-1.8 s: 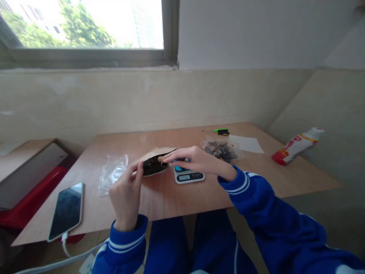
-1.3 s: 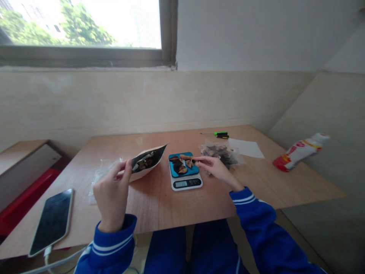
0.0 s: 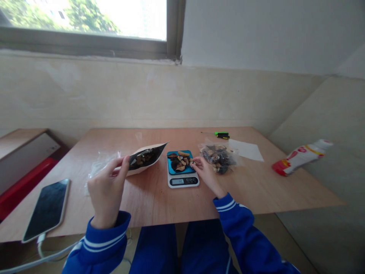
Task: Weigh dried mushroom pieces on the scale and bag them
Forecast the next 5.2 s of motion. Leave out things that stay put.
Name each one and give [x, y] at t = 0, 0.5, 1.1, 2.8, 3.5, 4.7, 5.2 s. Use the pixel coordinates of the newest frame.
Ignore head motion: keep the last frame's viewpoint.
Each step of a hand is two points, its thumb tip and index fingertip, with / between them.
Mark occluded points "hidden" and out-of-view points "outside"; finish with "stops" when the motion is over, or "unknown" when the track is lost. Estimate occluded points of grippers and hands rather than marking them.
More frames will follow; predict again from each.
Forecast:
brown paper pouch with red label: [145, 159] [145, 159] [143, 156] [137, 143] stops
small clear zip bag: hidden hidden hidden [106, 168] [171, 173] [157, 176] [166, 177]
small dark mushroom piece: [190, 163] [191, 165] hidden hidden [216, 190] stops
left hand: [127, 160]/[126, 161] [128, 159]/[127, 160] [127, 156]/[125, 157] [104, 170]/[99, 172] [171, 196]/[170, 187] [168, 205]/[166, 188] [152, 183]/[150, 186]
right hand: [191, 164]/[192, 162] [191, 166]/[191, 163] [213, 182]/[215, 174] [215, 188]/[209, 184] [184, 188]/[179, 189] [172, 194]/[169, 197] [183, 174]/[182, 181]

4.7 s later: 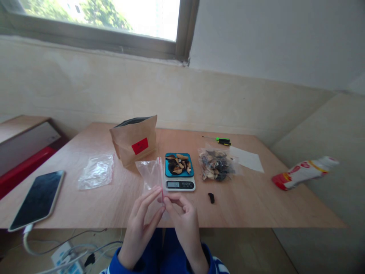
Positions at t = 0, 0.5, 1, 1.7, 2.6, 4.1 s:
small clear zip bag: [152, 177] [161, 179] [159, 170] [162, 173] [158, 175] [152, 179]
portion of dried mushroom pieces: [179, 164] [179, 164] [180, 164] [181, 156] [176, 164] [175, 162]
left hand: [160, 208]/[160, 191] [146, 184]/[144, 187] [149, 171]/[147, 172] [152, 172]/[151, 173] [145, 174]/[144, 178] [141, 175]/[141, 178]
right hand: [165, 197]/[162, 200] [179, 178]/[177, 184] [187, 173]/[180, 160] [185, 156]/[185, 151] [184, 164]/[178, 158] [176, 156]/[174, 154]

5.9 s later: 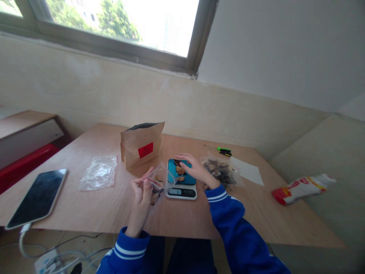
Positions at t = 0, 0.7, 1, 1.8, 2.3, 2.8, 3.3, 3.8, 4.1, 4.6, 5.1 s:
small clear zip bag: [158, 186] [158, 186] [160, 186] [158, 187] [158, 187] [163, 199] [179, 193] [179, 205] [181, 204] [183, 207] [186, 212]
portion of dried mushroom pieces: hidden hidden [163, 187] [159, 187] [160, 187] [165, 203] [179, 198] [178, 210] [181, 209] [183, 212] [186, 218]
right hand: [178, 164]/[173, 158] [181, 158]/[180, 151] [175, 160]/[170, 152] [181, 174]/[179, 174] [172, 167]/[168, 160] [177, 185]/[172, 178] [199, 179]/[196, 180] [208, 194]/[198, 192] [209, 193]/[202, 194] [208, 195]/[201, 195] [203, 197]/[201, 200]

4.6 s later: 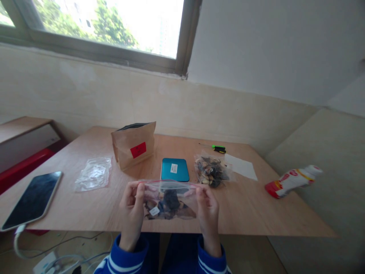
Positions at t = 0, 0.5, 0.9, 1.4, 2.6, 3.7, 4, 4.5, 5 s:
small clear zip bag: [170, 200] [172, 205] [171, 205] [170, 206] [170, 212] [234, 201] [236, 205] stops
portion of dried mushroom pieces: [170, 205] [173, 211] [172, 209] [171, 209] [170, 216] [231, 203] [234, 206] stops
small dark mushroom piece: [205, 203] [205, 203] [205, 203] [205, 203] [205, 203] [205, 203] [206, 204] [179, 172] [179, 172]
left hand: [143, 184]/[145, 190] [158, 192]/[156, 190] [164, 196]/[164, 195] [165, 199]/[167, 197] [156, 197]/[159, 205] [134, 183]/[142, 185] [130, 182]/[137, 184] [124, 175]/[127, 167] [130, 124]/[131, 126]
right hand: [196, 188]/[190, 189] [191, 191]/[190, 195] [188, 195]/[186, 191] [186, 194]/[182, 197] [183, 199]/[184, 206] [238, 197]/[246, 196] [203, 202]/[200, 199] [176, 173]/[175, 168] [157, 167]/[151, 155]

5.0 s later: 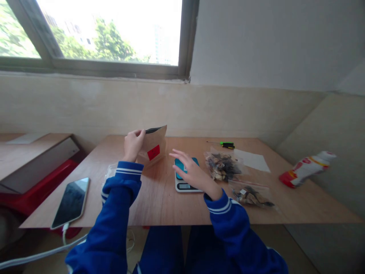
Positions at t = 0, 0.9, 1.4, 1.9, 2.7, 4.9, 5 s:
brown paper pouch with red label: [152, 148] [166, 163] [161, 169] [160, 166] [160, 159] [159, 166] [159, 165]
handful of dried mushroom pieces: hidden hidden hidden [168, 178] [184, 171] hidden hidden
left hand: [145, 130]/[145, 132] [163, 177]/[165, 168] [165, 185]/[168, 176] [162, 172]/[163, 166] [151, 154]/[154, 153] [165, 168]/[168, 162] [166, 171]/[168, 164]

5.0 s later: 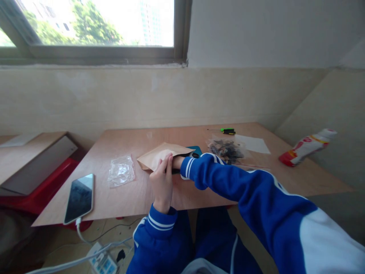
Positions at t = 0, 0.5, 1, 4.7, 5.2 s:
dark dried mushroom clump: hidden hidden hidden [167, 167] [186, 138]
right hand: [148, 162]/[144, 157] [151, 159]/[142, 157] [177, 162]/[168, 162] [168, 169]/[161, 176] [187, 139]/[182, 135]

